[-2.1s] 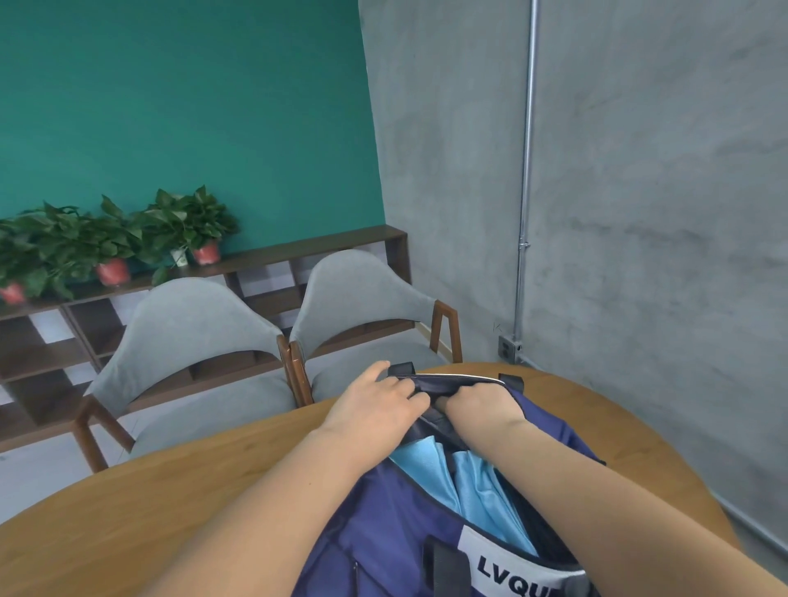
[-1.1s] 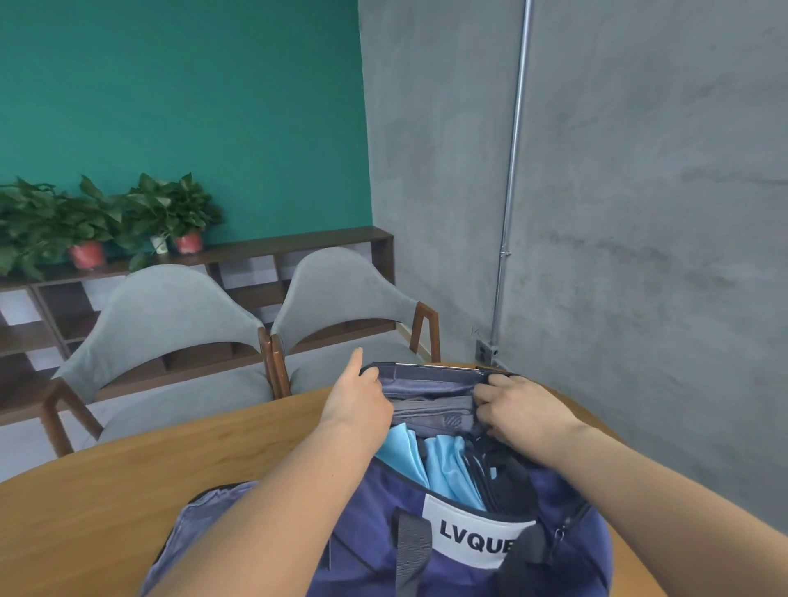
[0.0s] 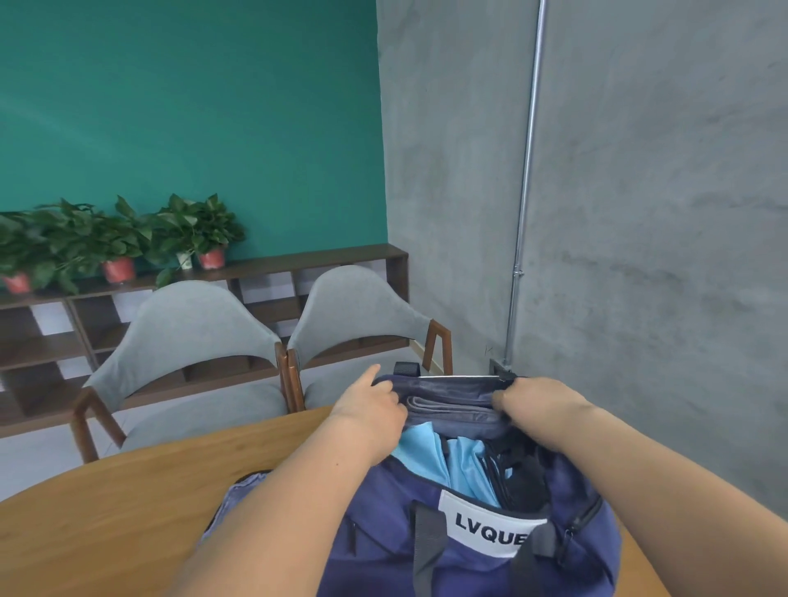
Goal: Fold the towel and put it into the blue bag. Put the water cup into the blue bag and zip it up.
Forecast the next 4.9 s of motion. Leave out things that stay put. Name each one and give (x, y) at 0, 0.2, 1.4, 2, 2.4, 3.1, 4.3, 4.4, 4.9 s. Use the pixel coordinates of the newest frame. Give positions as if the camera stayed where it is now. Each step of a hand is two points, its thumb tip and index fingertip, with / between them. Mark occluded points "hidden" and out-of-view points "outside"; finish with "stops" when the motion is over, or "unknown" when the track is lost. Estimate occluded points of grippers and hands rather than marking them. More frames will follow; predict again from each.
navy blue duffel bag: (462, 505) (461, 513) outside outside outside outside outside outside outside
shaker bottle with gray and pink lid: hidden hidden outside outside outside outside (252, 470) (255, 475) (273, 526)
left hand: (396, 420)/(401, 400) (402, 420)/(411, 410) outside/(28, 595) outside outside outside (227, 458)/(182, 443) (234, 467)/(182, 448) (240, 546)/(215, 500)
right hand: (520, 409)/(506, 404) (519, 421)/(503, 420) outside outside outside outside (304, 520)/(313, 511) (306, 535)/(316, 521) (352, 509)/(374, 466)

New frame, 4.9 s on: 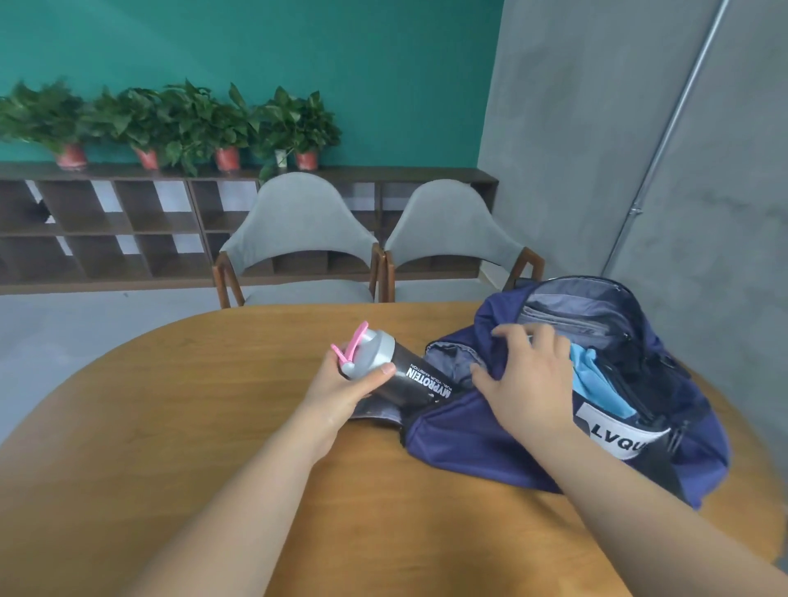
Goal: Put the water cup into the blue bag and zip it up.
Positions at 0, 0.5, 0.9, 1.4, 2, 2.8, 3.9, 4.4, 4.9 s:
navy blue duffel bag: (579, 400) (561, 410) (549, 408) (558, 407) (566, 413) (576, 402) (564, 420) (552, 429) (537, 395)
shaker bottle with gray and pink lid: (399, 373) (400, 383) (416, 386) (430, 394) (445, 405) (481, 426) (415, 456) hidden hidden
left hand: (398, 368)/(370, 337) (392, 397)/(370, 350) (412, 413)/(387, 349) (421, 398)/(404, 364) (461, 405)/(433, 381) (496, 457)/(485, 416) (431, 409)/(417, 445) (389, 349)/(390, 339) (428, 318)/(425, 306)
right hand: (477, 368)/(500, 340) (495, 365)/(503, 347) (508, 333)/(510, 306) (488, 367)/(502, 313) (476, 346)/(485, 301) (475, 342)/(487, 302) (508, 368)/(512, 376) (495, 360)/(490, 356) (545, 334)/(572, 322)

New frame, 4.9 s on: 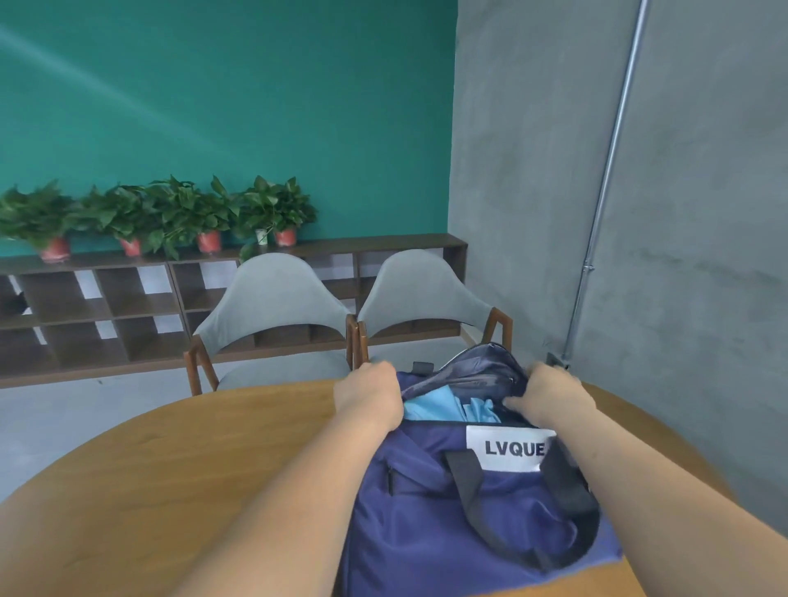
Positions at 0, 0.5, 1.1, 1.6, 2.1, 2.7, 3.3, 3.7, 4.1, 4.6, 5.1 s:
navy blue duffel bag: (474, 480) (463, 468) (415, 477) (414, 479) (427, 494) (412, 498) (404, 484) (394, 477) (395, 483) (399, 485) (406, 490)
left hand: (386, 396)/(384, 383) (354, 352)/(357, 360) (319, 373)/(314, 380) (389, 416)/(396, 392) (416, 450)/(409, 425) (458, 464)/(469, 459) (455, 419)/(463, 398) (459, 405)/(462, 385) (473, 406)/(467, 383) (463, 450)/(469, 427) (442, 409)/(455, 396)
right hand: (504, 402)/(529, 387) (523, 385)/(542, 386) (482, 389)/(473, 386) (442, 438)/(437, 425) (444, 458)/(444, 457) (483, 430)/(497, 416) (499, 408)/(478, 395) (492, 398)/(486, 394) (479, 393)/(479, 387) (482, 389)/(488, 398) (478, 400)/(483, 395)

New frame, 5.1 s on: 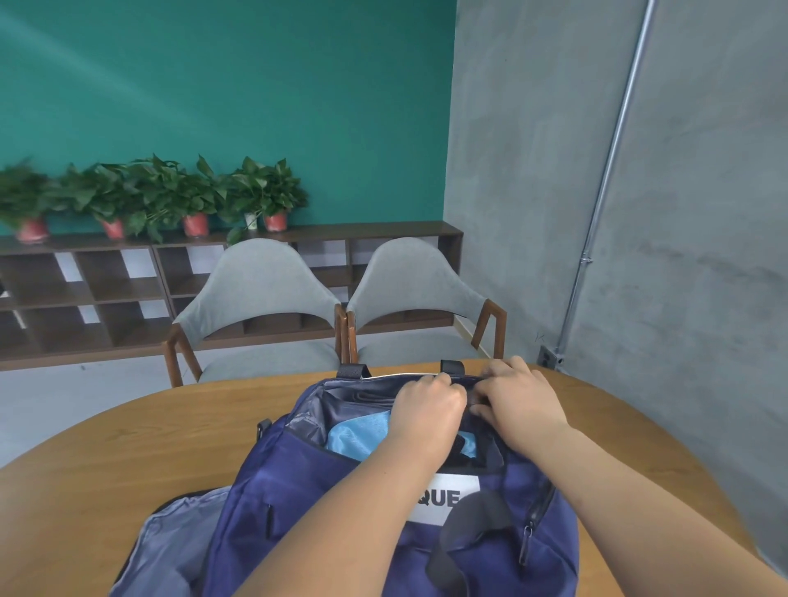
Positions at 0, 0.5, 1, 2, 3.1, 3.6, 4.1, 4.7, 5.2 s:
navy blue duffel bag: (388, 499) (397, 503) (411, 493) (395, 476) (416, 518) (408, 510) stops
left hand: (428, 412)/(443, 399) (426, 408)/(434, 397) (364, 392)/(381, 378) (324, 381)/(329, 376) (431, 421)/(427, 426) (501, 420)/(501, 428) (473, 431)/(470, 434) (518, 404)/(513, 376) (533, 406)/(527, 396)
right hand: (467, 402)/(473, 397) (460, 422)/(464, 401) (478, 418)/(479, 401) (419, 388)/(415, 375) (520, 424)/(506, 397) (551, 409)/(534, 398) (512, 421)/(493, 392) (526, 405)/(517, 391) (544, 413)/(546, 391)

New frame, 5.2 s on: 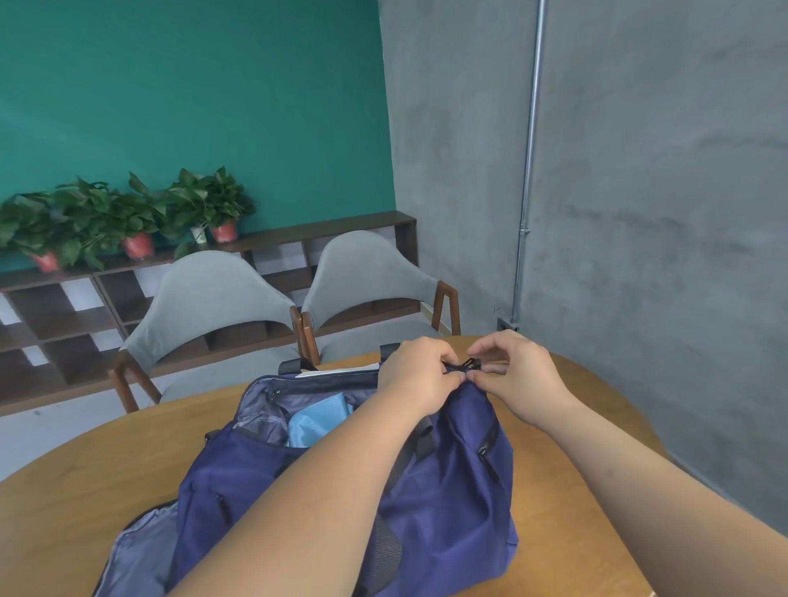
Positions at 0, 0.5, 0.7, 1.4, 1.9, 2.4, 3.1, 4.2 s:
navy blue duffel bag: (357, 486) (356, 482) (356, 483) (356, 481) (373, 486) (374, 483) (368, 479) (376, 466)
left hand: (464, 373)/(459, 365) (456, 365)/(463, 358) (461, 365)/(464, 358) (450, 359)/(445, 367) (390, 363)/(393, 373) (352, 363)/(353, 378) (292, 365)/(294, 379) (235, 419)/(240, 417)
right hand: (473, 378)/(472, 357) (472, 372)/(476, 357) (473, 370)/(468, 355) (458, 373)/(453, 361) (480, 361)/(479, 358) (433, 361)/(431, 362) (349, 369)/(357, 373) (344, 378)/(337, 374)

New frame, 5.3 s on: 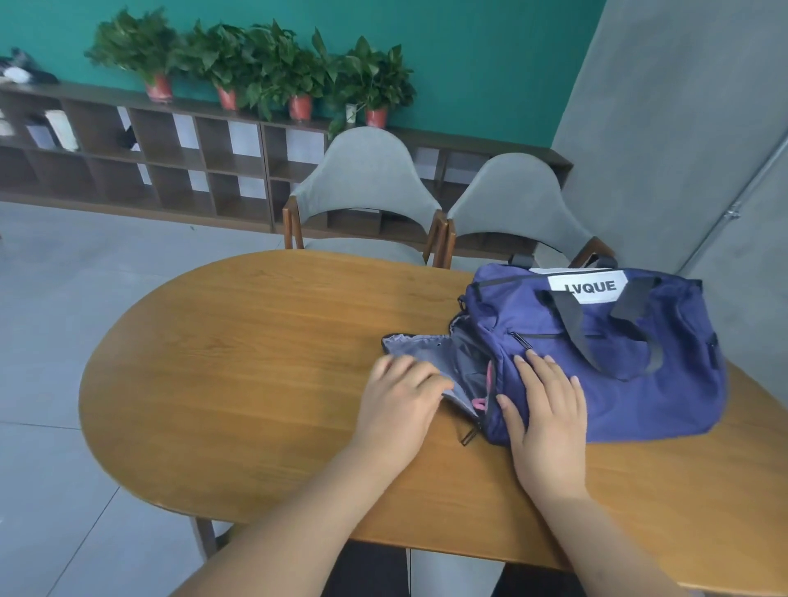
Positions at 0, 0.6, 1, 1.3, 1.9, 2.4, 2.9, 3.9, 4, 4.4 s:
navy blue duffel bag: (585, 351) (585, 352) (586, 351) (586, 348) (585, 348) (588, 349) (594, 349) stops
left hand: (437, 389)/(447, 384) (469, 397)/(445, 392) (458, 388)/(424, 407) (473, 395)/(473, 367) (476, 428)/(480, 372) (472, 419)/(468, 410) (487, 388)/(480, 386) (487, 358)/(487, 363) (489, 355)/(489, 359) (477, 321)/(476, 328)
right hand: (509, 395)/(524, 361) (514, 407)/(516, 400) (499, 412)/(506, 397) (487, 420)/(503, 391) (491, 418)/(506, 393) (486, 420)/(503, 401) (504, 411)/(516, 406) (492, 376)/(516, 379) (494, 368)/(516, 372) (507, 383)/(525, 390)

